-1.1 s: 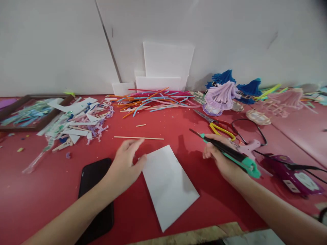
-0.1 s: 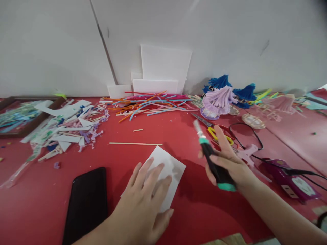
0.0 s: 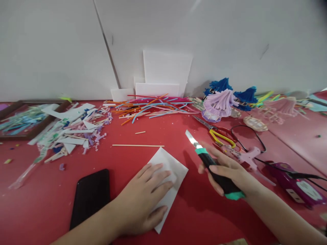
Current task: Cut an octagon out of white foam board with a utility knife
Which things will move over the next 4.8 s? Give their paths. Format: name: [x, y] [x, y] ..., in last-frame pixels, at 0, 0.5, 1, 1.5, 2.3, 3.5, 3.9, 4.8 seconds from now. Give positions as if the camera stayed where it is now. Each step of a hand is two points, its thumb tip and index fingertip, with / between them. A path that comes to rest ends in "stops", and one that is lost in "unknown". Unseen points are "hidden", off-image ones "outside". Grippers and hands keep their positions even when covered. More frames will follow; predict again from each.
white foam board sheet: [160, 186] [157, 190] [150, 189] [149, 187] stops
green and black utility knife: [214, 170] [222, 170] [206, 180] [190, 178] [190, 180] [190, 182] [195, 186] [210, 197]
left hand: [160, 206]/[175, 185] [147, 215]/[170, 196] [173, 218]/[171, 192] [171, 211]/[176, 188] [170, 195]/[167, 172] stops
right hand: [210, 159]/[199, 146] [210, 155]/[207, 156] [197, 176]/[185, 159] [189, 181]/[171, 168] [189, 182]/[168, 169] [190, 184]/[169, 171] [194, 187]/[171, 172] [214, 201]/[187, 183]

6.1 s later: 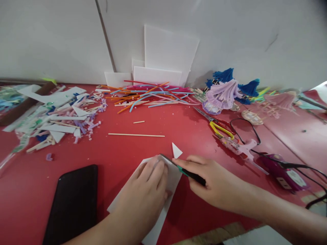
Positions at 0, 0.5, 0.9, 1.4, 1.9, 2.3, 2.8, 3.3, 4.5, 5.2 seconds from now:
white foam board sheet: [149, 195] [150, 196] [150, 194] [149, 194] [150, 194] [150, 195] [148, 195] [145, 196] [158, 201] [158, 200]
green and black utility knife: [192, 176] [192, 174] [189, 174] [192, 177] [207, 190] [214, 197] [225, 193] [218, 203] [187, 173] [186, 173]
short white foam strip: hidden hidden hidden hidden hidden hidden [189, 175] [186, 149] stops
left hand: [163, 184]/[168, 164] [166, 185]/[166, 164] [167, 184]/[167, 164] [166, 184]/[166, 164] [169, 184]/[166, 165] [168, 184]/[165, 165] [165, 185]/[164, 164] [155, 179]/[152, 159] [168, 196]/[164, 168] [169, 196]/[164, 167]
right hand: [194, 179]/[170, 160] [192, 176]/[167, 158] [188, 175]/[165, 159] [191, 178]/[169, 162] [208, 191]/[182, 173] [215, 198]/[189, 177] [224, 193]/[199, 176] [217, 204]/[191, 187] [187, 174]/[166, 161] [186, 175]/[165, 162]

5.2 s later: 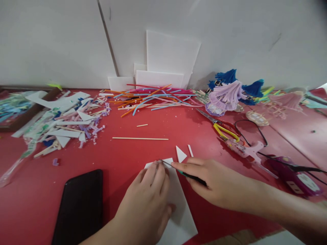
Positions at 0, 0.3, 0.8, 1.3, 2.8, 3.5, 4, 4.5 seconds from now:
green and black utility knife: [192, 177] [191, 177] [191, 177] [201, 185] [189, 180] [192, 180] [195, 183] [205, 192]
right hand: [192, 179]/[170, 166] [191, 179]/[170, 166] [190, 177]/[168, 166] [200, 187]/[178, 172] [189, 181]/[169, 165] [191, 180]/[170, 166] [196, 184]/[173, 168] [205, 192]/[181, 174]

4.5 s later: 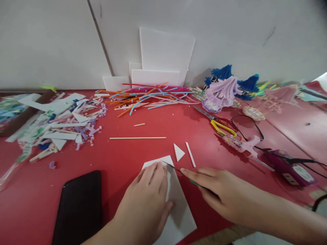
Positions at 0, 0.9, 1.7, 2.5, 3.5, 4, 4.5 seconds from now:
white foam board sheet: [163, 201] [164, 201] [163, 202] [166, 203] [171, 201] stops
green and black utility knife: [203, 189] [196, 181] [190, 177] [212, 180] [195, 184] [195, 185] [194, 182]
left hand: [172, 195]/[168, 169] [173, 200]/[166, 171] [172, 200]/[166, 169] [171, 194]/[164, 170] [162, 186]/[166, 170] [164, 186]/[167, 169] [161, 188]/[168, 170]
right hand: [203, 189]/[179, 171] [194, 181]/[174, 165] [190, 178]/[169, 164] [211, 182]/[190, 163] [192, 184]/[172, 167] [192, 185]/[170, 166] [192, 182]/[169, 167]

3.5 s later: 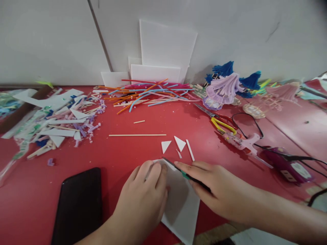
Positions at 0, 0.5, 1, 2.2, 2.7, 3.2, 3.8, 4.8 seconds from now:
green and black utility knife: [195, 180] [195, 181] [194, 178] [206, 191] [209, 194] [211, 195] [221, 210] [237, 229]
left hand: [162, 183]/[166, 166] [164, 182]/[166, 166] [161, 185]/[168, 167] [167, 186]/[168, 167] [167, 187]/[166, 166] [170, 198]/[166, 166] [174, 206]/[167, 167] [173, 204]/[167, 169]
right hand: [192, 181]/[172, 164] [192, 181]/[170, 163] [191, 178]/[169, 163] [207, 195]/[179, 181] [211, 200]/[181, 186] [214, 201]/[186, 183] [226, 212]/[195, 188] [245, 228]/[211, 202]

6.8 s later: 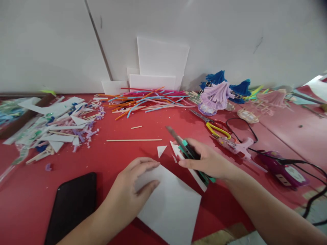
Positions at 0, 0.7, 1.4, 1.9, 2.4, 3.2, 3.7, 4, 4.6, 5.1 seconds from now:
white foam board sheet: [166, 203] [158, 205] [161, 192] [161, 191] [162, 192] [163, 191] [163, 191] [163, 191] [161, 192] [161, 194]
green and black utility knife: [192, 156] [195, 155] [188, 183] [186, 184] [186, 185] [186, 186] [198, 197] [215, 211] [237, 215] [208, 177]
small white foam triangle: [175, 148] [175, 148] [175, 148] [175, 148] [175, 148] [175, 148] [175, 148] [175, 148] [175, 148] [176, 137]
small white foam triangle: [161, 150] [161, 150] [161, 150] [161, 150] [161, 150] [161, 150] [161, 150] [161, 150] [161, 150] [159, 139]
long white foam strip: [196, 177] [188, 157] [185, 155] stops
large white foam triangle: hidden hidden hidden hidden hidden hidden hidden hidden [180, 166] [174, 147]
left hand: [155, 177]/[159, 166] [160, 226]/[159, 172] [164, 213]/[159, 172] [154, 209]/[160, 173] [157, 208]/[160, 175] [161, 211]/[160, 175] [162, 210]/[161, 174] [165, 211]/[159, 175] [170, 212]/[156, 172] [167, 212]/[168, 189]
right hand: [179, 161]/[175, 147] [185, 148]/[181, 137] [188, 185]/[168, 168] [187, 186]/[165, 169] [185, 187]/[161, 171] [184, 187]/[162, 170] [204, 204]/[174, 187] [225, 218]/[188, 195] [236, 215]/[207, 190] [207, 178]/[188, 159]

